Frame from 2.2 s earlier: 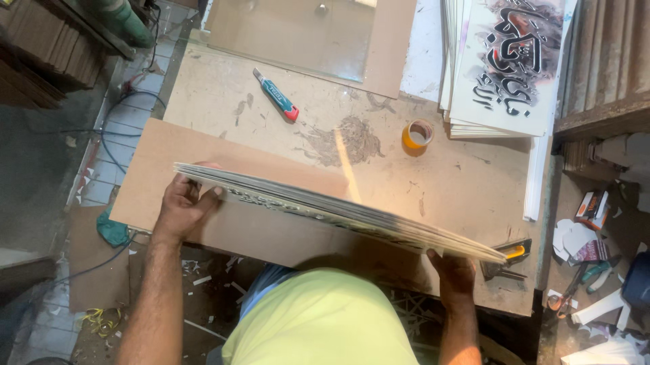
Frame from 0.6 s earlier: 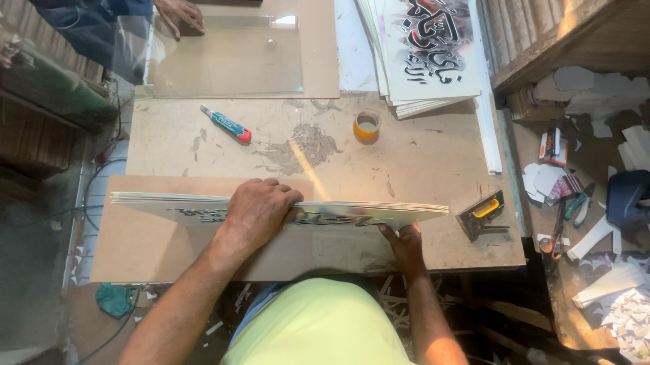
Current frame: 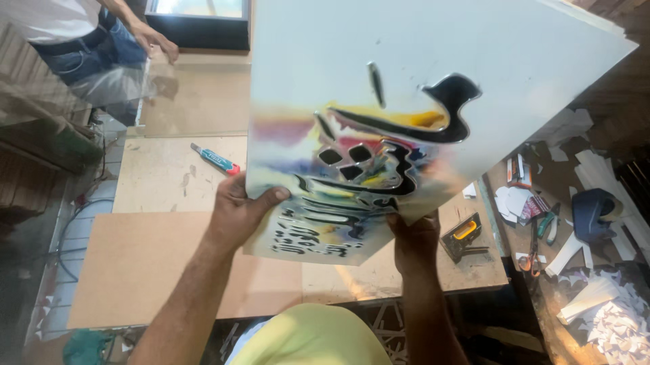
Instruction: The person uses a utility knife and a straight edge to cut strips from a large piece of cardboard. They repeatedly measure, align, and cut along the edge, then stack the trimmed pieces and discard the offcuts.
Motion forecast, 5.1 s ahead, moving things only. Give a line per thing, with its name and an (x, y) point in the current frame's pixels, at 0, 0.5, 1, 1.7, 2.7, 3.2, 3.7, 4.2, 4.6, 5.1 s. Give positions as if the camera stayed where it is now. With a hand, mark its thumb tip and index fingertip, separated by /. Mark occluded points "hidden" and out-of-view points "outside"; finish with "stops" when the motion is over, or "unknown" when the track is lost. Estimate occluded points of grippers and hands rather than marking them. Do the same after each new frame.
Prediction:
stack of calligraphy prints: (381, 142) (386, 188) (408, 198) (422, 187) (388, 198) (415, 182) (282, 229) (270, 261) (269, 268) (263, 254)
left hand: (285, 190)/(285, 180) (310, 226)/(310, 212) (326, 216)/(327, 203) (330, 215)/(331, 204) (326, 217)/(328, 207) (260, 212)/(273, 197) (163, 233)/(155, 220) (167, 274)/(164, 268) (173, 279)/(169, 287) (172, 286)/(166, 270)
right hand: (388, 217)/(409, 192) (389, 247)/(403, 231) (405, 244)/(415, 237) (401, 245)/(409, 237) (461, 204)/(461, 197) (496, 161)/(507, 150) (414, 239)/(416, 239) (385, 267)/(382, 268) (385, 268)/(382, 267) (352, 267)/(355, 259)

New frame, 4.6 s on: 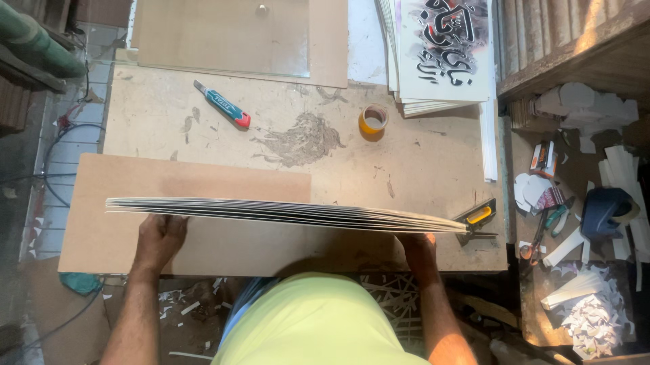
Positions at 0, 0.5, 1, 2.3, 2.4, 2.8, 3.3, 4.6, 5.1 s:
stack of calligraphy prints: (287, 214) (282, 199) (282, 202) (284, 204) (284, 204) (289, 204) (289, 206) (393, 201) (387, 198)
brown rectangular board: (193, 223) (193, 223) (193, 223) (193, 223) (193, 223) (193, 223) (129, 214) (273, 185) (287, 196)
left hand: (184, 215)/(179, 222) (183, 222)/(175, 204) (181, 233)/(164, 209) (180, 264)/(168, 239) (180, 264)/(169, 240) (169, 256)/(144, 236) (98, 230)/(75, 234) (121, 197)/(136, 202) (165, 209)/(170, 214)
right hand: (407, 227)/(403, 224) (374, 222)/(375, 213) (375, 223)/(377, 215) (373, 222)/(377, 216) (374, 222)/(378, 216) (374, 221)/(379, 214) (375, 223)/(381, 217) (381, 221)/(379, 214) (381, 219)/(381, 213)

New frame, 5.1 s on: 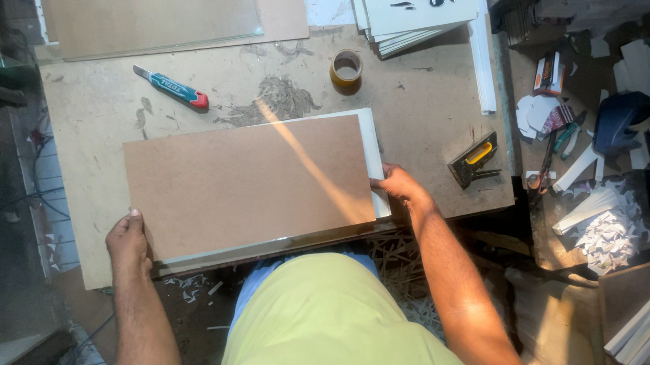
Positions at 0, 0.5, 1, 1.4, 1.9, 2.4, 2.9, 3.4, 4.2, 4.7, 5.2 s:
left hand: (134, 212)/(143, 215) (134, 209)/(143, 214) (144, 217)/(142, 219) (158, 220)/(137, 215) (156, 224)/(137, 215) (165, 262)/(137, 249) (164, 258)/(139, 248) (166, 258)/(140, 248) (163, 250)/(139, 244) (144, 162)/(129, 162) (163, 233)/(142, 219)
right hand: (366, 184)/(367, 175) (371, 202)/(386, 187) (359, 225)/(371, 194) (360, 224)/(370, 192) (361, 223)/(371, 191) (362, 220)/(369, 195) (360, 218)/(365, 199) (357, 219)/(364, 199) (364, 211)/(360, 192) (363, 213)/(358, 196) (358, 218)/(362, 195)

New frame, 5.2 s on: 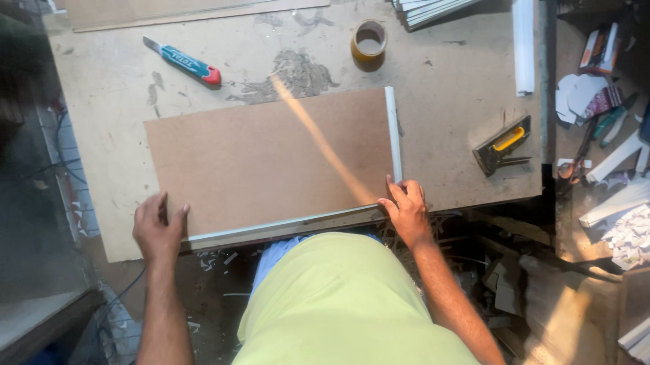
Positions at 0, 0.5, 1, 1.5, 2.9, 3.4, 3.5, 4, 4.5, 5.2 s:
brown rectangular board: (274, 162) (274, 152) (273, 152) (277, 153) (281, 154) (279, 157) (278, 157) (281, 154) (271, 152) (274, 149)
left hand: (184, 208)/(163, 193) (189, 232)/(169, 217) (191, 231)/(171, 220) (192, 229)/(173, 218) (173, 128)/(150, 124) (172, 127)/(157, 123) (173, 125)/(156, 120) (177, 157)/(165, 147) (189, 222)/(169, 203) (190, 221)/(168, 199)
right hand: (382, 200)/(388, 177) (388, 196)/(389, 182) (389, 196)/(391, 187) (392, 196)/(394, 186) (374, 193)/(390, 187) (373, 190)/(388, 186) (374, 187)/(390, 185) (378, 184)/(391, 183) (379, 190)/(385, 172) (377, 191)/(384, 176)

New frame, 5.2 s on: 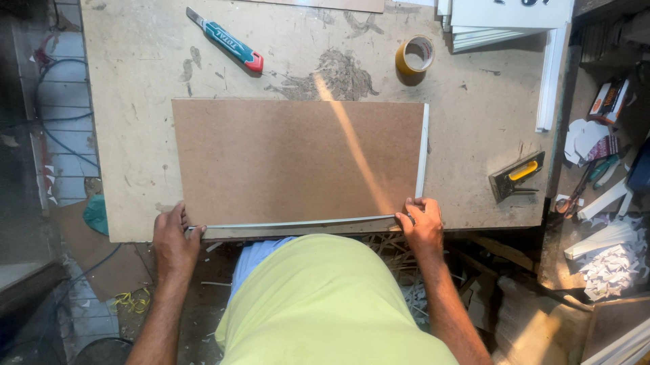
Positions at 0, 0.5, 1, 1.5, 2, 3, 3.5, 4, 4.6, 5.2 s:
brown rectangular board: (301, 162) (296, 162) (291, 159) (300, 159) (312, 162) (298, 160) (295, 157) (292, 160) (287, 152) (287, 152)
left hand: (202, 228)/(181, 203) (203, 228)/(183, 204) (203, 230)/(186, 208) (208, 227)/(189, 204) (203, 121)/(173, 110) (199, 210)/(183, 204) (220, 208)/(201, 185) (396, 173)/(406, 125) (398, 160)/(401, 123) (411, 150)/(405, 121)
right hand: (398, 216)/(407, 202) (400, 214)/(407, 203) (401, 211)/(408, 198) (387, 212)/(407, 214) (382, 209)/(405, 212) (382, 206)/(405, 212) (381, 207)/(404, 212) (383, 206)/(410, 205) (396, 139)/(408, 127) (235, 51)/(224, 36)

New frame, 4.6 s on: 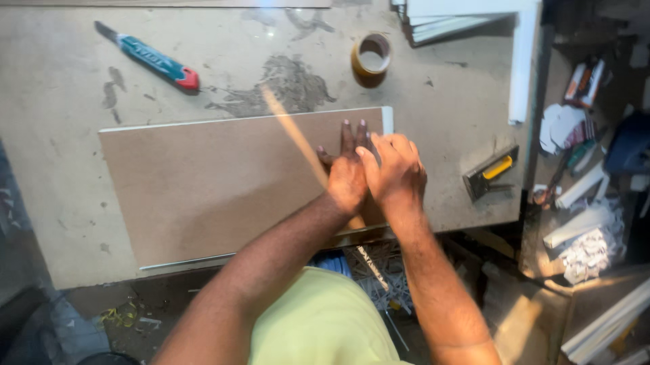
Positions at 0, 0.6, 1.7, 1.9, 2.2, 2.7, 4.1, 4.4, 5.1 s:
teal and red utility knife: (150, 58) (153, 62) (421, 192) (393, 135) (381, 119) (382, 132) (386, 123) (381, 123) (387, 150)
left hand: (370, 170)/(369, 130) (381, 160)/(373, 128) (352, 186)/(357, 118) (351, 187)/(357, 119) stops
right hand: (358, 156)/(371, 141) (173, 66)/(158, 49) (410, 196)/(415, 179) (385, 138)/(392, 116) (373, 126)/(378, 102) (374, 137)/(377, 113) (378, 128)/(383, 105) (373, 130)/(377, 106) (379, 155)/(380, 133)

